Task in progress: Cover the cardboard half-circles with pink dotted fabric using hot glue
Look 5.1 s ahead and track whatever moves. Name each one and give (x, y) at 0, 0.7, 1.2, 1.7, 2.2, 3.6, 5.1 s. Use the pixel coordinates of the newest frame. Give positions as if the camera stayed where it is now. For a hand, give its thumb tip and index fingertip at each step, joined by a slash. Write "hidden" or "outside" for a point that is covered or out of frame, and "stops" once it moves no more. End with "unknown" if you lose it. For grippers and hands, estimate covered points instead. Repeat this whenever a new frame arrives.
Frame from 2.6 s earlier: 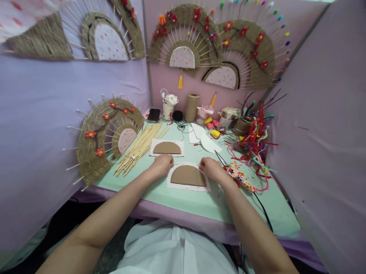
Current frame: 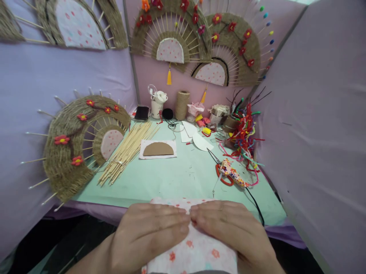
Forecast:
cardboard half-circle backed with pink dotted fabric: (189, 237) (188, 226) (183, 179) (179, 153) (171, 153) (173, 156) (153, 130)
scissors with red and yellow handles: (220, 167) (220, 167) (220, 167) (220, 167) (220, 167) (222, 164) (183, 148)
floral-patterned hot glue gun: (232, 172) (232, 172) (232, 172) (232, 172) (230, 169) (259, 185) (259, 185)
left hand: (166, 254)/(192, 230) (168, 245)/(190, 220) (172, 185)/(175, 177) (176, 160)/(175, 146) (172, 151)/(168, 144) (173, 153)/(171, 145) (153, 129)/(147, 121)
right hand: (212, 254)/(195, 222) (213, 242)/(199, 214) (200, 185)/(194, 181) (191, 165)/(189, 160) (231, 175)/(233, 168) (224, 172)/(227, 170) (168, 150)/(177, 151)

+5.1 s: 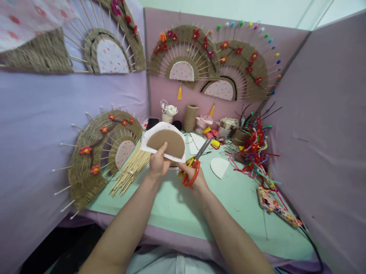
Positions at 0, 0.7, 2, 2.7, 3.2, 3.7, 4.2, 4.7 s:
cardboard half-circle backed with pink dotted fabric: (166, 143) (161, 142) (162, 143) (155, 141) (156, 141) (156, 141) (154, 139) (164, 144)
scissors with red and yellow handles: (195, 162) (186, 168) (187, 172) (182, 175) (182, 174) (183, 173) (185, 171) (192, 170)
left hand: (166, 142)/(161, 134) (152, 141)/(156, 133) (154, 141)/(158, 134) (155, 140)/(155, 134) (154, 140)/(157, 134) (155, 140)/(157, 135) (152, 140)/(155, 133) (163, 145)/(165, 138)
right hand: (180, 163)/(188, 164) (185, 166)/(176, 174) (183, 168)/(177, 178) (180, 169)/(172, 181) (179, 170)/(172, 182) (180, 169)/(175, 183) (184, 168)/(178, 180) (191, 167)/(183, 177)

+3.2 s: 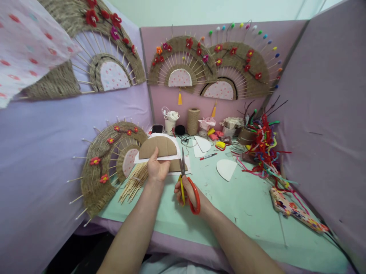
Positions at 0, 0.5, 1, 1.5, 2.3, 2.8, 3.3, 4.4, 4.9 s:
cardboard half-circle backed with pink dotted fabric: (158, 148) (159, 147) (157, 146) (166, 150) (168, 150) stops
scissors with red and yellow handles: (185, 178) (186, 177) (188, 175) (194, 173) (196, 174) (196, 174) (197, 174) (200, 176) (203, 175)
left hand: (157, 147)/(159, 140) (158, 147)/(159, 141) (155, 146)/(157, 140) (165, 150)/(167, 143) (167, 152)/(170, 144) (168, 152)/(171, 144) (168, 152)/(169, 144) (169, 154)/(172, 145) (168, 151)/(174, 145)
right hand: (182, 174)/(177, 187) (183, 173)/(179, 188) (187, 172)/(182, 184) (193, 170)/(187, 181) (197, 172)/(190, 182) (197, 170)/(190, 183) (195, 173)/(194, 186) (199, 174)/(197, 189) (198, 174)/(205, 186)

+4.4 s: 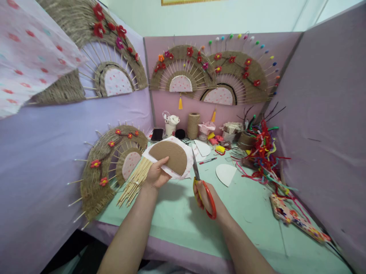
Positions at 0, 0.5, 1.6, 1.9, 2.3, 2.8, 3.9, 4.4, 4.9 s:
cardboard half-circle backed with pink dotted fabric: (169, 157) (169, 155) (171, 158) (171, 158) (172, 159) (173, 161) (181, 169) (183, 172) (177, 172)
scissors with red and yellow handles: (198, 181) (202, 180) (199, 178) (201, 179) (201, 181) (202, 181) (211, 175) (207, 178) (202, 181)
left hand: (168, 158)/(172, 149) (168, 155)/(173, 149) (170, 158)/(175, 151) (169, 158)/(175, 151) (169, 160)/(175, 153) (170, 162)/(176, 153) (180, 167)/(185, 160) (181, 165)/(184, 156) (177, 166)/(181, 151)
right hand: (198, 179)/(196, 193) (197, 179)/(204, 191) (196, 178)/(198, 189) (196, 179)/(202, 190) (197, 183)/(203, 191) (198, 183)/(204, 192) (195, 179)/(203, 179) (193, 184)/(200, 183) (199, 184)/(195, 190)

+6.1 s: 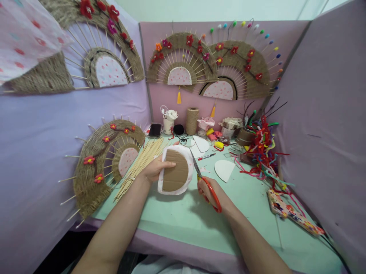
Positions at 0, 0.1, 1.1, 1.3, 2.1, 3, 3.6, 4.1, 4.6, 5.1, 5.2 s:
cardboard half-circle backed with pink dotted fabric: (175, 170) (175, 170) (175, 176) (176, 177) (176, 179) (176, 182) (176, 184) (177, 186) (178, 189) (181, 194) (183, 189)
scissors with red and yellow handles: (201, 178) (201, 178) (208, 185) (208, 184) (213, 189) (215, 189) (217, 190) (217, 190) (223, 191) (203, 169) (207, 167)
left hand: (177, 164)/(178, 144) (177, 164)/(177, 145) (176, 171)/(183, 162) (177, 172)/(182, 165) (178, 176)/(183, 168) (179, 179)/(184, 171) (179, 182)/(184, 174) (179, 184)/(186, 176) (181, 188)/(187, 182) (189, 189)/(199, 171) (188, 185)/(196, 171)
right hand: (197, 179)/(201, 191) (198, 179)/(202, 190) (206, 191)/(210, 195) (205, 190)/(210, 195) (212, 197)/(215, 200) (211, 197)/(219, 199) (217, 203)/(219, 201) (214, 199)/(221, 201) (218, 199)/(229, 202) (192, 179)/(201, 176) (194, 175)/(203, 174)

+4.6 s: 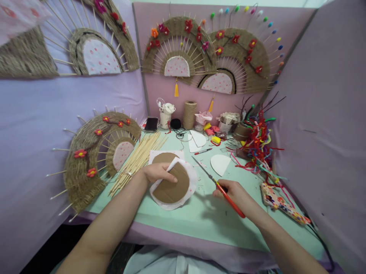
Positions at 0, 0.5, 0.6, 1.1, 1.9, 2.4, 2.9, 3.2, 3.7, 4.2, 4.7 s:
cardboard half-circle backed with pink dotted fabric: (173, 183) (176, 188) (179, 183) (193, 161) (181, 168) (189, 151) (156, 132) (159, 135) (160, 137) (164, 140) (168, 144)
scissors with red and yellow handles: (218, 185) (199, 163) (203, 162) (229, 159) (203, 165) (216, 160) (188, 178) stops
left hand: (176, 182)/(182, 176) (184, 183)/(194, 165) (183, 180)/(192, 165) (180, 166)/(182, 150) (179, 156)/(177, 151) (185, 157)/(186, 153) (156, 138)/(153, 132) (157, 140)/(155, 134) (158, 141)/(157, 135) (160, 143)/(162, 140) (162, 145)/(166, 142)
right hand: (213, 192)/(224, 195) (188, 173)/(197, 170) (190, 169)/(199, 169) (212, 157)/(219, 162) (189, 174)/(199, 171) (200, 163)/(208, 163) (184, 184)/(188, 189) (183, 183)/(190, 189) (187, 184)/(191, 189) stops

